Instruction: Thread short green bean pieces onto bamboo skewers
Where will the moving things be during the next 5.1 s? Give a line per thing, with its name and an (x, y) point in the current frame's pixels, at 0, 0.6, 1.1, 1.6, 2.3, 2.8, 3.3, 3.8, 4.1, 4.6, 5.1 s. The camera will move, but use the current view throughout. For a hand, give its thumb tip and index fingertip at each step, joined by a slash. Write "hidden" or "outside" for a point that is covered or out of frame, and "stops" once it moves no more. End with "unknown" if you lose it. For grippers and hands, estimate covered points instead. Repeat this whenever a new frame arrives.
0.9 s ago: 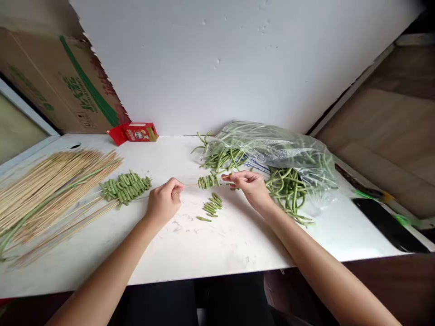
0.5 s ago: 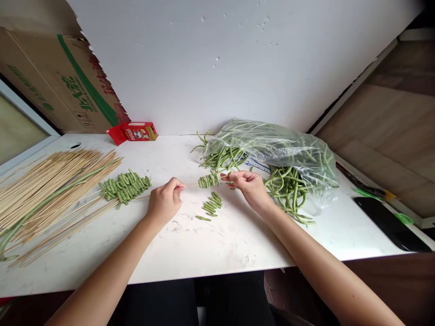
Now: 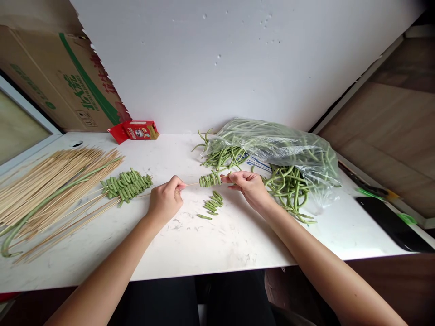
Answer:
bamboo skewer with green bean pieces: (205, 181) (205, 181) (204, 182) (204, 182) (204, 181) (208, 183) (199, 172) (201, 172) (201, 174) stops
short green bean piece: hidden hidden hidden hidden hidden hidden (217, 195) (215, 196) (217, 200) (234, 169) (233, 169)
right hand: (230, 174)/(228, 178) (230, 174)/(228, 179) (228, 176)/(227, 181) (226, 177)/(226, 181) (227, 177)/(226, 180) (221, 182)/(222, 185) (223, 178)/(223, 187) (217, 197)/(217, 197) (218, 202)/(218, 200) (235, 173)/(233, 169) (233, 173)/(231, 171)

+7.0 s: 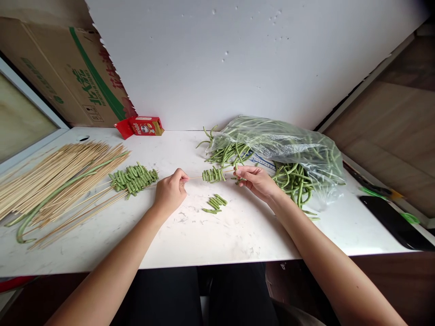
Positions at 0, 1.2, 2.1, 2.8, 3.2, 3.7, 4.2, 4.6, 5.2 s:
bamboo skewer with green bean pieces: (207, 176) (208, 175) (208, 177) (206, 177) (206, 178) (206, 178) (209, 180) (210, 175) (202, 166)
short green bean piece: (235, 169) (236, 168) (235, 169) (233, 171) (233, 173) (232, 174) (227, 179) (227, 173) hidden
right hand: (237, 172)/(237, 172) (237, 172)/(236, 168) (234, 171)/(234, 171) (233, 173)/(232, 174) (233, 175)/(233, 176) (232, 176)/(232, 177) (226, 182)/(226, 182) (234, 171)/(227, 179) (223, 202)/(220, 192)

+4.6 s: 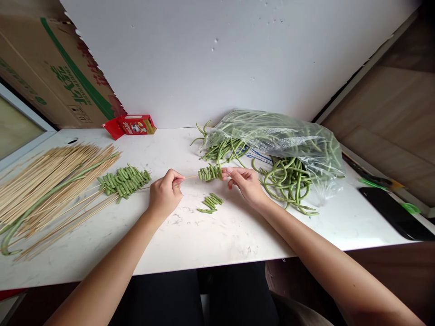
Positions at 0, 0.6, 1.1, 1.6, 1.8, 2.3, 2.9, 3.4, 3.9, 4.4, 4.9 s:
bamboo skewer with green bean pieces: (205, 174) (196, 165) (196, 165) (192, 165) (194, 166) (200, 171) stops
short green bean piece: hidden (214, 197) (216, 200) (222, 180) (226, 175) (233, 164) stops
left hand: (177, 179)/(180, 180) (171, 177)/(174, 176) (171, 176)/(174, 177) (171, 176)/(172, 177) (172, 177)/(173, 178) (175, 179)/(177, 180) stops
right hand: (227, 169)/(222, 177) (218, 201)/(215, 191) (217, 205)/(219, 202) (225, 182)/(222, 181) (228, 178)/(226, 177) (235, 165)/(229, 167) stops

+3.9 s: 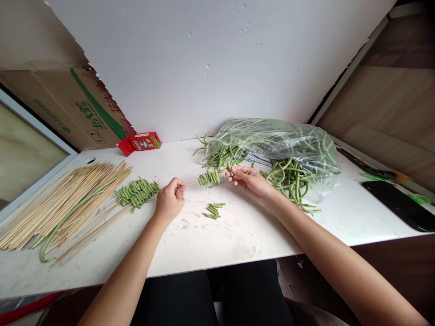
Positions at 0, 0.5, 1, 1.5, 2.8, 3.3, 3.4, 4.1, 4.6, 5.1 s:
short green bean piece: (230, 170) (230, 171) (229, 170) (227, 172) (228, 174) (225, 176) (225, 175) (224, 176) (220, 170) hidden
right hand: (231, 170)/(228, 173) (231, 170)/(228, 173) (231, 171)/(227, 173) (228, 171)/(226, 175) (230, 170)/(229, 174) (228, 171)/(227, 175) (228, 171)/(228, 175) (225, 174)/(226, 176) (222, 177)/(222, 177) (219, 210)/(216, 207)

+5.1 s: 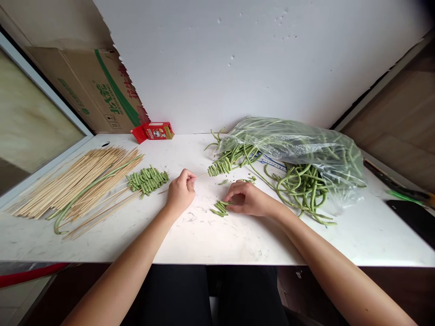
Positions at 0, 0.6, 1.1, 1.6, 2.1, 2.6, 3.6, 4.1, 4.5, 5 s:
bamboo skewer with green bean pieces: (214, 169) (214, 171) (217, 175) (216, 176) (217, 175) (216, 176) (215, 180) (215, 176) (216, 177) (216, 179)
short green bean piece: (224, 205) (247, 165) (244, 168) (243, 168) (243, 168) (242, 168) (239, 172) (240, 169) (240, 170) (238, 173)
right hand: (227, 209)/(225, 205) (248, 167)/(246, 168) (244, 170)/(244, 169) (244, 170)/(244, 170) (244, 170)/(244, 170) (244, 170)/(243, 171) (239, 176)/(239, 175) (242, 172)/(241, 173) (241, 170)/(239, 175) (239, 174)/(238, 176)

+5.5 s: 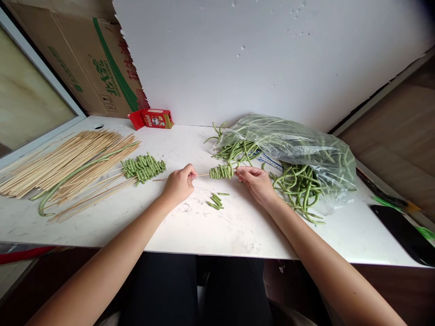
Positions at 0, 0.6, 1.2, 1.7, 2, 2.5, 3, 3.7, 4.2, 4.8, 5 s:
bamboo skewer with green bean pieces: (215, 173) (216, 174) (212, 163) (211, 161) (209, 158) (209, 159) (205, 159) (210, 165) stops
short green bean piece: hidden hidden (218, 198) (219, 195) (229, 178) (227, 176) (222, 175) (237, 159) stops
left hand: (188, 180)/(195, 178) (188, 180)/(195, 178) (184, 173)/(190, 170) (184, 172)/(189, 168) (182, 171)/(187, 168) (183, 169)/(187, 169) (180, 168)/(184, 169) (186, 171)/(188, 172) stops
right hand: (237, 169)/(237, 171) (236, 172)/(236, 173) (226, 185)/(226, 183) (221, 194)/(223, 196) (230, 177)/(230, 178) (226, 178)/(223, 176) (223, 175)/(221, 176) (243, 160)/(240, 162) (242, 158)/(236, 160) stops

